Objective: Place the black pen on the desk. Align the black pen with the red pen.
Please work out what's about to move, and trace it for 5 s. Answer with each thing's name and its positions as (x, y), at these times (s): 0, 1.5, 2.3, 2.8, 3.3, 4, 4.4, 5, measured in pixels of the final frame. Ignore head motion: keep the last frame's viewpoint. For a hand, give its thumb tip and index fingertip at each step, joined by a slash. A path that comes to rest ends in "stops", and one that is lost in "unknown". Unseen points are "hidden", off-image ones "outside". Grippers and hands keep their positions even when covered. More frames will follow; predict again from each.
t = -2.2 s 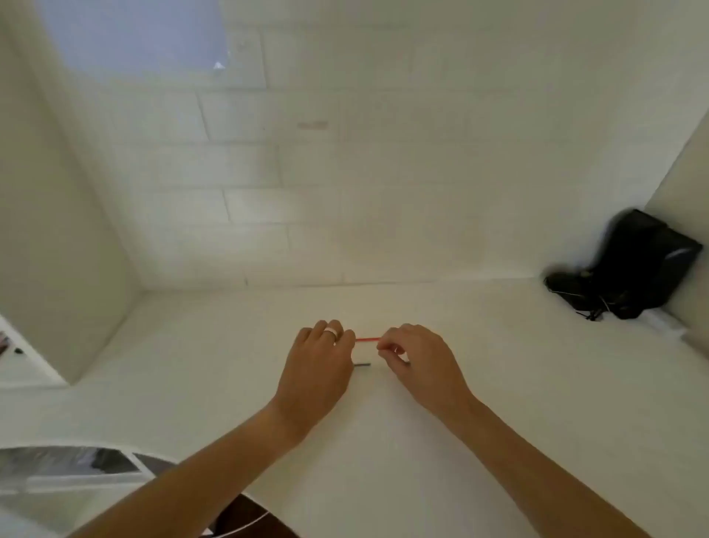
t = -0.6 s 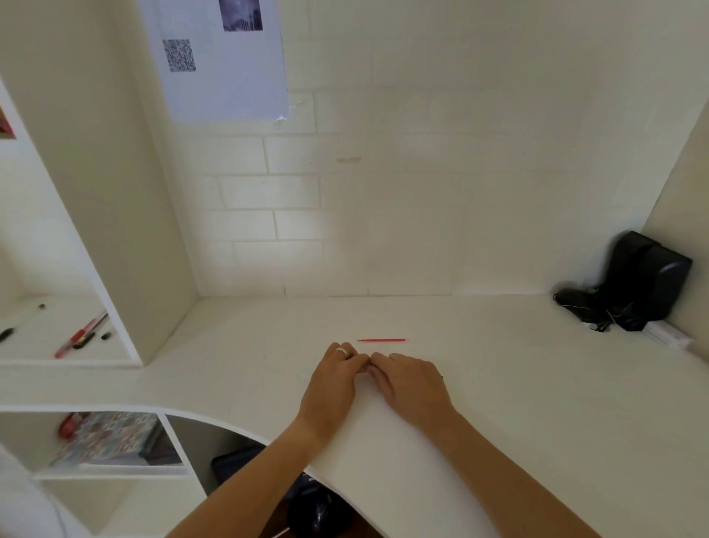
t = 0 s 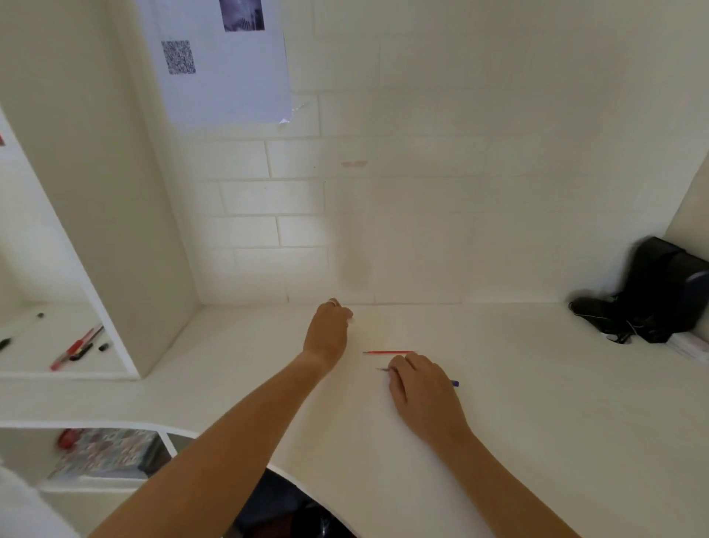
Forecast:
black pen refill: (385, 369) (369, 372) hidden hidden hidden hidden hidden hidden
clear pen barrel: (419, 377) (388, 373) (386, 374) (387, 374) (389, 376) (381, 369) stops
blue pen end cap: (455, 384) hidden (408, 374) (407, 374) (408, 376) (404, 368) stops
left hand: (337, 324)/(349, 323) (363, 379)/(366, 363) (364, 385)/(371, 380) (353, 389)/(375, 372) (352, 392)/(376, 376) (351, 388)/(370, 372) (350, 386)/(371, 373) (343, 388)/(365, 375)
right hand: (398, 369)/(399, 379) (395, 377)/(394, 376) (411, 357)/(413, 389) (413, 358)/(418, 389) (415, 356)/(415, 389) (414, 359)/(406, 371) (407, 360)/(401, 386) (413, 366)/(401, 373)

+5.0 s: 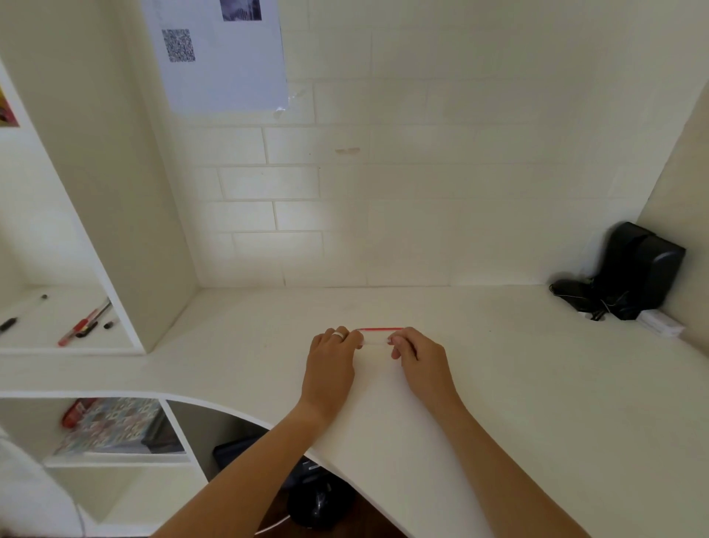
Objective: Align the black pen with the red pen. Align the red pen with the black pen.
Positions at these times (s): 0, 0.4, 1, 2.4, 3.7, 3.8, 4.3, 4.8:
red pen refill: (381, 329) (381, 329) (381, 329) (381, 329) (397, 341) (396, 343) (385, 341) (368, 338)
left hand: (337, 360)/(358, 348) (336, 360)/(357, 348) (337, 358)/(356, 346) (331, 352)/(347, 343) (330, 350)/(345, 345) (331, 351)/(347, 345) (343, 349)/(356, 338) (347, 341)/(355, 340)
right hand: (402, 339)/(391, 346) (393, 344)/(390, 347) (401, 343)/(395, 346) (409, 327)/(401, 324) (428, 344)/(418, 342) (422, 341)/(415, 344) (414, 346)/(406, 343) (406, 337)/(401, 332)

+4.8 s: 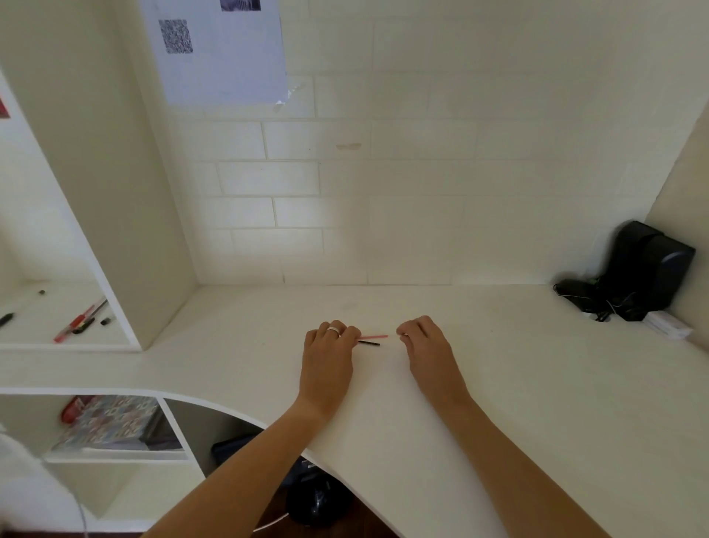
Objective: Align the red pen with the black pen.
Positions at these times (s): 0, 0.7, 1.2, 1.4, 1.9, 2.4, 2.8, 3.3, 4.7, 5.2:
blue pen end cap: hidden (413, 338) hidden hidden hidden (401, 338) (398, 341) (395, 338) (390, 343) (389, 343)
right hand: (407, 337)/(401, 331) (403, 340)/(407, 340) (399, 336)/(397, 342) (399, 337)/(396, 340) (407, 333)/(412, 338) (403, 342)/(399, 338) (398, 345)/(394, 341) (402, 344)/(394, 337) (401, 340)/(400, 348) (397, 340)/(399, 346)

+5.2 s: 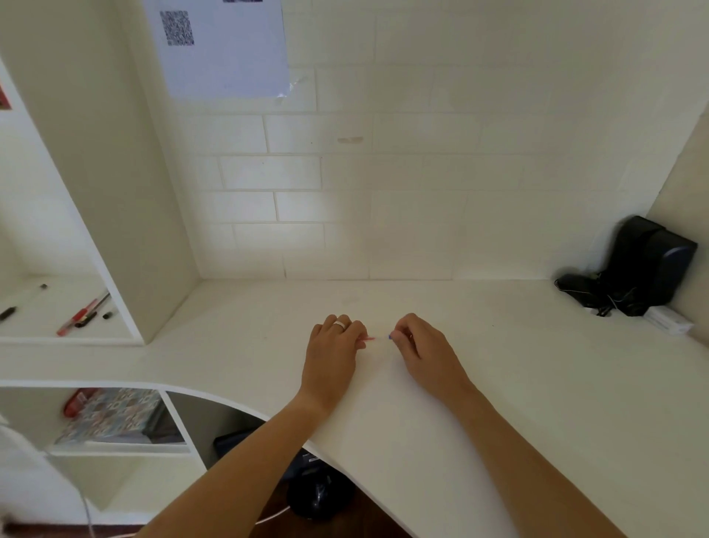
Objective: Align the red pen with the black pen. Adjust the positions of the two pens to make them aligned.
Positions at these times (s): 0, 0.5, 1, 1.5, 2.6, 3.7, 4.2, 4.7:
red pen refill: (368, 338) (368, 338) (367, 336) (366, 337) (386, 324) (393, 313) (385, 312) (381, 317)
clear pen barrel: (372, 338) (372, 338) (372, 336) (372, 337) (396, 327) (402, 315) (394, 314) (390, 318)
blue pen end cap: (391, 337) (392, 337) (395, 333) (396, 336) (427, 333) (431, 326) stops
left hand: (357, 342)/(360, 340) (356, 342)/(358, 342) (346, 339)/(359, 332) (347, 340)/(360, 338) (352, 339)/(348, 345) (347, 299)/(351, 299) (337, 316)/(344, 309) (341, 317)/(351, 311)
right hand: (398, 334)/(401, 340) (400, 336)/(399, 342) (404, 329)/(403, 340) (404, 333)/(404, 343) (423, 331)/(422, 335) (427, 322)/(425, 328) (425, 320)/(419, 321) (423, 322)/(417, 322)

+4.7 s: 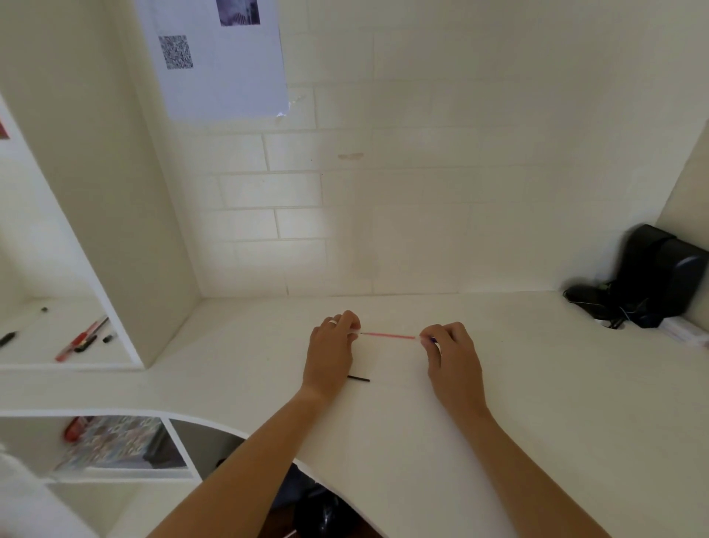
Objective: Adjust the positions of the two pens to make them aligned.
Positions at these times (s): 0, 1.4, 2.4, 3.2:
red pen refill: (387, 335) (388, 340) (391, 350) (393, 357)
clear pen barrel: (395, 336) (395, 342) (394, 350) (395, 357)
blue pen end cap: (433, 341) (428, 345) (419, 352) hidden
left hand: (345, 336)/(355, 330) (352, 340)/(369, 334) (378, 362)/(379, 361) (375, 364)/(382, 362)
right hand: (430, 340)/(423, 340) (422, 343)/(416, 345) (407, 351)/(405, 350) (411, 360)/(409, 362)

